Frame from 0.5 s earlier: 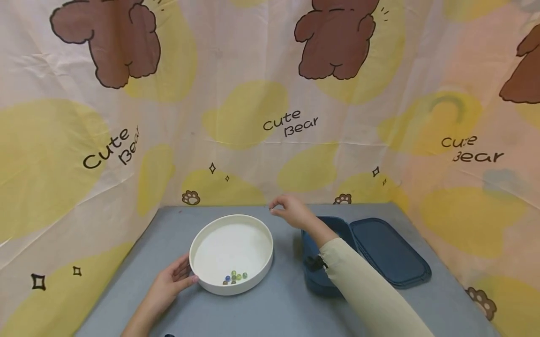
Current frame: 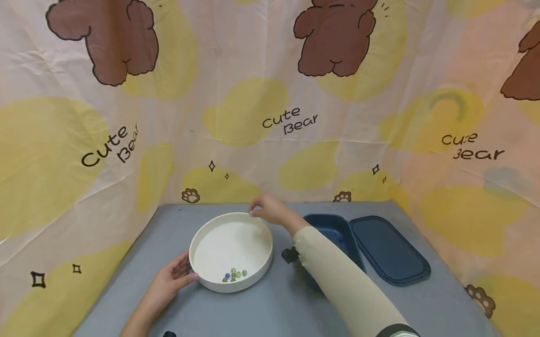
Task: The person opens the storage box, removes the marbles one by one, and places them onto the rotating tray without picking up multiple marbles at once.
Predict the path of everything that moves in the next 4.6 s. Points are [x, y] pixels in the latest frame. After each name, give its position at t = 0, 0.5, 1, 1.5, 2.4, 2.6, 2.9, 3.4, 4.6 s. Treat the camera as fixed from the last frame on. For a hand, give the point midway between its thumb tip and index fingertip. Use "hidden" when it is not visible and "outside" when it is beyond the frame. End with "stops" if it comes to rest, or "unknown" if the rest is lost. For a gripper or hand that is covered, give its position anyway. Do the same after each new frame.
olive green glass marble: [251, 213] [235, 216] [237, 269] stops
right hand: [246, 214] [233, 217] [240, 213] [281, 202] [330, 225] [335, 230] [337, 234] [336, 239] [337, 238]

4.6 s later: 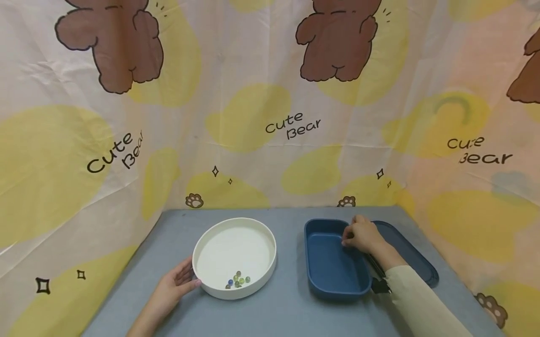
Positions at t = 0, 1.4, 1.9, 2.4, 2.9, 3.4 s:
blue glass marble: [343, 242] [329, 235] [309, 235] [288, 234] [266, 228] [256, 243]
right hand: [341, 244] [325, 236] [306, 237] [281, 234] [262, 231] [253, 245]

